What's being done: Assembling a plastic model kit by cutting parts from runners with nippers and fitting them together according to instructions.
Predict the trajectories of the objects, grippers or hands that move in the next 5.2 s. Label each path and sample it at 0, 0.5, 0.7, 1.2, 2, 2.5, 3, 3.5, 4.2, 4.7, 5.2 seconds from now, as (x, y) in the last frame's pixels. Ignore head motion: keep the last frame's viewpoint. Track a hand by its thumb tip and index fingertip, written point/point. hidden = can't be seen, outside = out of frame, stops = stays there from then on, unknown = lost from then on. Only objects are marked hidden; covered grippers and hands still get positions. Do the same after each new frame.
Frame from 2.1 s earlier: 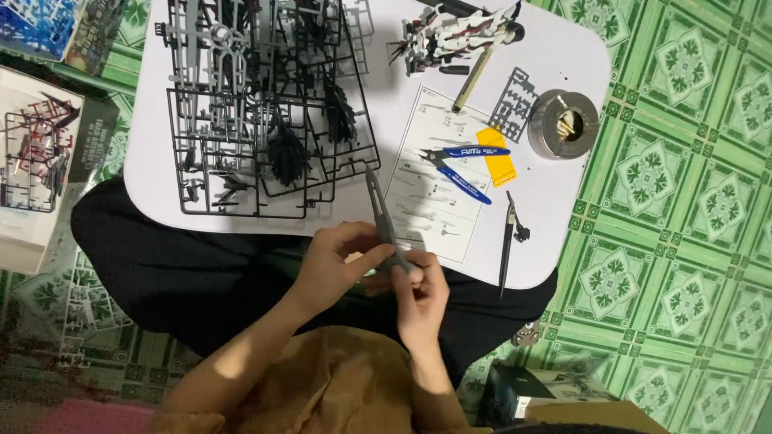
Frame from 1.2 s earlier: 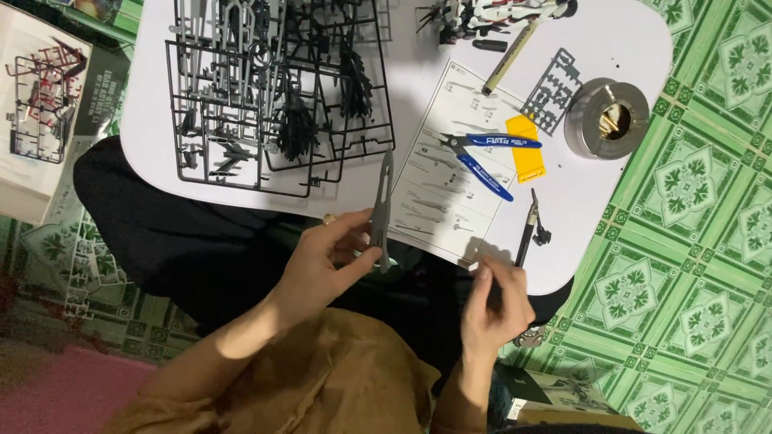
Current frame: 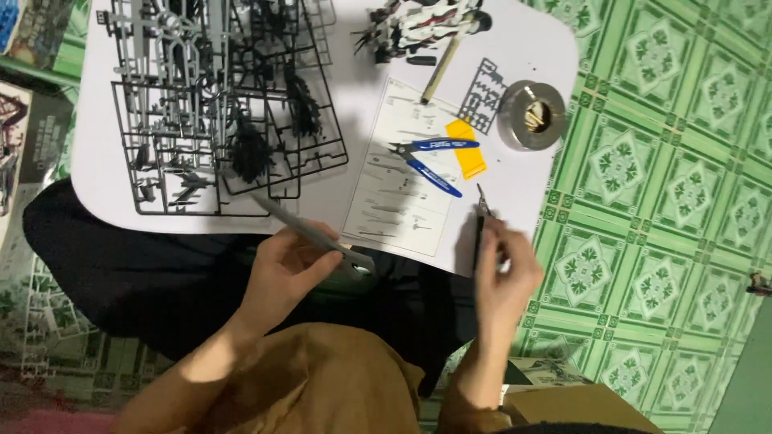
long gray blade part: (314, 234) (317, 228) (326, 238) (353, 244) (363, 241) (384, 238) (393, 242) (398, 253) (414, 224) (408, 209) (405, 174)
small black handle part: (485, 203) (525, 231) (517, 237) (412, 290) (444, 306) (470, 316) (463, 325) (468, 332) (410, 308) (393, 308) (412, 274)
left hand: (345, 255)/(340, 245) (353, 244)/(349, 232) (368, 249)/(356, 233) (397, 262)/(384, 241) (396, 254)/(387, 238) (408, 250)/(402, 231) (425, 268)/(417, 242) (437, 285)/(441, 265) (418, 286)/(424, 278) (412, 279)/(406, 276) (421, 165)/(406, 189)
right hand: (490, 230)/(483, 233) (514, 214)/(522, 212) (522, 220)/(526, 230) (468, 264)/(468, 259) (486, 278)/(486, 279) (497, 287)/(497, 283) (505, 293)/(505, 289) (520, 296)/(517, 284) (479, 282)/(482, 268) (462, 273)/(463, 266) (449, 246)/(436, 239)

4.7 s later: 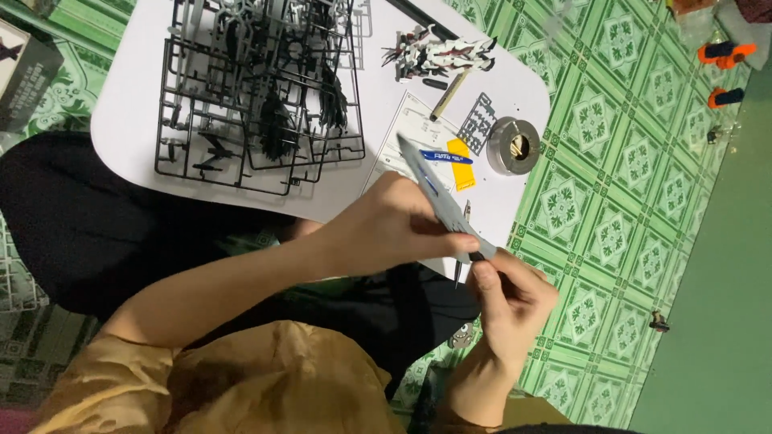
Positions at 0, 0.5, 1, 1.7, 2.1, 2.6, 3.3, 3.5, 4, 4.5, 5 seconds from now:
long gray blade part: (444, 203) (465, 167) (417, 174) (362, 189) (392, 241) (364, 228) (301, 179) (273, 177) (251, 186) (257, 186) (252, 191)
small black handle part: (479, 257) (461, 226) (432, 231) (361, 245) hidden hidden (334, 235) (332, 235) (323, 226) (333, 225) (327, 227)
blue nippers: (443, 158) (443, 158) (443, 158) (443, 158) (432, 177) (499, 210) (492, 214) stops
left hand: (466, 251)/(449, 254) (481, 161)/(462, 179) (425, 159)/(418, 168) (377, 211)/(372, 230) (379, 243)/(390, 221) (354, 240)/(364, 209) (324, 204)/(342, 184) (303, 199)/(325, 198) (294, 194)/(311, 195) (295, 196)/(310, 194) (296, 200)/(308, 198)
right hand: (475, 265)/(474, 260) (461, 243)/(450, 236) (442, 261)/(439, 244) (437, 206)/(467, 176) (426, 201)/(445, 164) (489, 222)/(515, 208) (486, 234)/(514, 220) (484, 247)/(504, 233) (430, 258)/(438, 250) (448, 253)/(448, 245) (450, 258)/(453, 252)

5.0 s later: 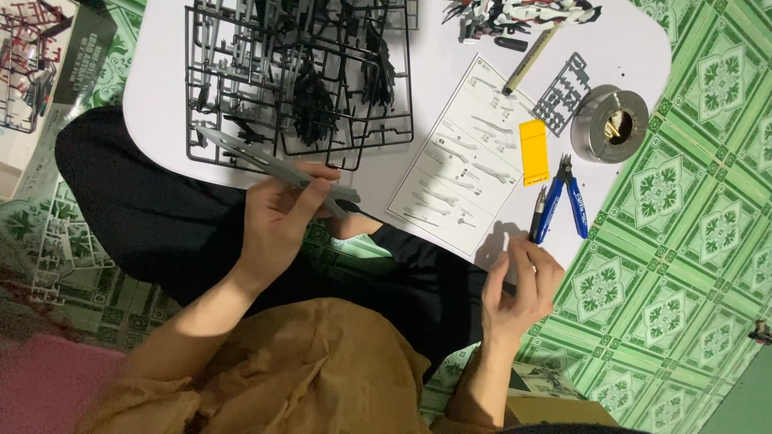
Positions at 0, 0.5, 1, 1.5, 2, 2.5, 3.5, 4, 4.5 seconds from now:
long gray blade part: (280, 170) (278, 175) (273, 176) (272, 178) (277, 183) (345, 228) (353, 214) (328, 218) (346, 232)
small black handle part: (362, 213) (363, 214) (362, 215) (362, 217) (366, 219) (414, 258) (426, 236) (400, 250) (404, 271)
left hand: (327, 182)/(342, 178) (328, 180)/(342, 180) (329, 180)/(343, 180) (328, 187)/(340, 187) (333, 189)/(343, 188) (389, 236)/(393, 233) (377, 243)/(384, 228) (346, 248)/(352, 233) (357, 263)/(362, 251)
right hand: (505, 250)/(509, 243) (477, 259)/(477, 253) (469, 258)/(468, 251) (465, 261)/(460, 253) (463, 260)/(458, 251) (443, 269)/(440, 261) (468, 268)/(466, 263) (436, 287)/(441, 263) (399, 285)/(395, 281)

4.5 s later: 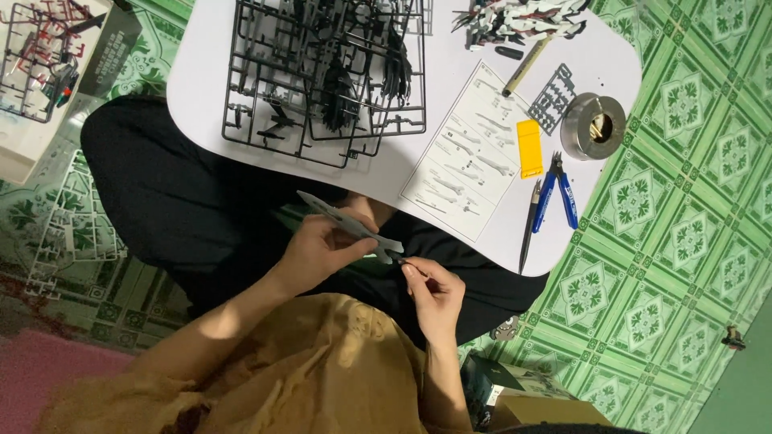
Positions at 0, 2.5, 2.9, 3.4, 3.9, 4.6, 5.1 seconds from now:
long gray blade part: (351, 225) (469, 128) stops
small black handle part: (407, 263) (499, 181) stops
blue nippers: (556, 189) (565, 183) (561, 175) (574, 203) (567, 213) (575, 255) (553, 246)
gray runner with long parts: (296, 24) (296, 24) (296, 24) (296, 24) (296, 24) (296, 24) outside
black runner with feather-like parts: (368, 58) (368, 58) (368, 58) (368, 58) (368, 58) (368, 58) (357, 32)
left hand: (370, 242)/(374, 232) (470, 347)/(501, 343) (332, 232)/(355, 211) (235, 184)/(248, 156) (215, 158)/(229, 132) (263, 92)/(196, 30) (267, 85)/(230, 29)
right hand: (407, 268)/(403, 263) (548, 205)/(566, 192) (543, 203)/(574, 186) (582, 217)/(595, 202) (584, 231)/(576, 204) (591, 269)/(572, 242) (569, 261)/(555, 234)

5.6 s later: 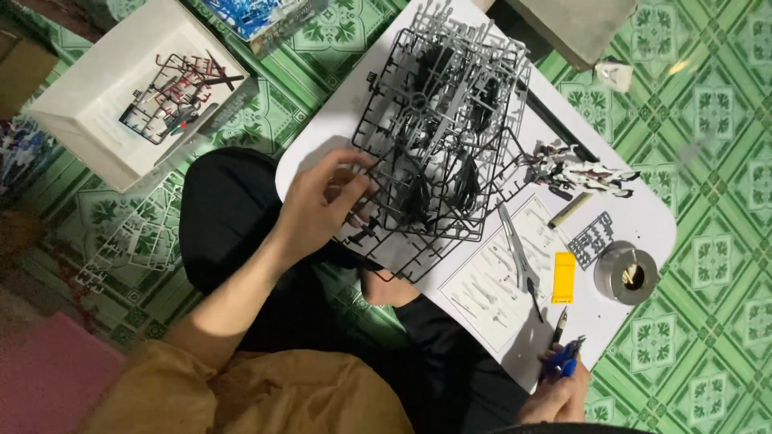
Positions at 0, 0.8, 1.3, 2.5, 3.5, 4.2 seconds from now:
blue nippers: (562, 359) (584, 349) (619, 303) (568, 355) (559, 288) (686, 311)
black hobby knife: (557, 332) (597, 330) hidden (598, 279) stops
black runner with V-shaped part: (420, 195) (415, 183) (404, 175) (436, 186) (517, 218) (620, 216)
gray runner with long parts: (437, 115) (444, 105) (449, 96) (451, 121) (450, 114) (450, 114)
black runner with feather-like parts: (446, 145) (454, 137) (453, 140) (462, 158) (469, 143) (469, 143)
left hand: (366, 185)/(370, 168) (358, 177)/(360, 158) (341, 168)/(344, 148) (369, 187)/(379, 172) (418, 215)/(443, 194) (446, 245)/(466, 233)
right hand: (571, 381)/(561, 350) (567, 357)/(593, 350) (607, 312)/(622, 297) (552, 340)/(557, 338) (533, 291)/(538, 276) (641, 302)/(654, 282)

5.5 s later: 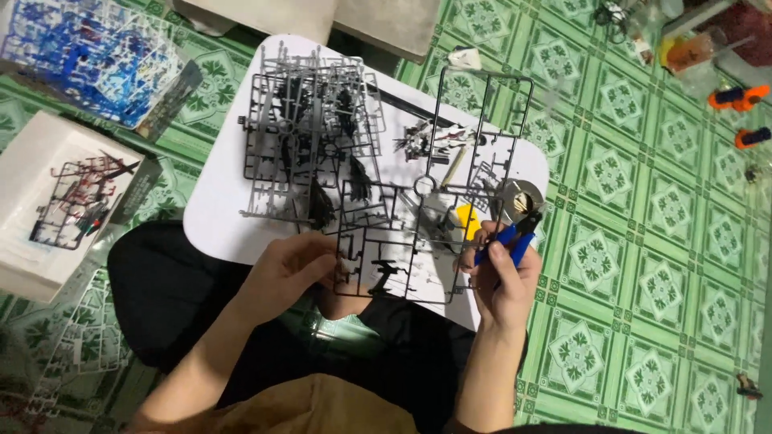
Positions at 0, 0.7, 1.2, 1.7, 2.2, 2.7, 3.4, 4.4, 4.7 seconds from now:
blue nippers: (513, 240) (429, 241) (369, 177) (357, 175) (370, 174) (385, 191) (456, 224) (361, 215) (370, 203)
black runner with V-shaped part: (432, 193) (367, 217) (305, 141) (283, 161) (275, 164) (236, 148) (229, 157) (204, 203) (239, 225)
gray runner with long parts: (302, 139) (302, 139) (292, 129) (281, 120) (278, 135) (209, 126) (189, 135) (167, 179) (214, 199)
black runner with feather-like parts: (332, 151) (332, 151) (326, 168) (323, 162) (328, 163) stops
small black runner with straight parts: hidden hidden hidden hidden (336, 127) (337, 137) (412, 162) (310, 140) (333, 143)
left hand: (329, 257)/(343, 252) (234, 187)/(239, 188) (258, 172)/(236, 149) (217, 146)/(234, 151) (251, 153)/(239, 166) (187, 155)/(202, 154) (165, 187)/(176, 170) (167, 235)/(148, 211) (205, 255)/(191, 230)
right hand: (494, 246)/(485, 229) (416, 240)/(413, 231) (353, 182)/(354, 173) (342, 179)/(340, 173) (352, 183)/(358, 177) (359, 194)/(367, 185) (431, 232)/(445, 218) (332, 218)/(350, 201) (350, 213)/(382, 207)

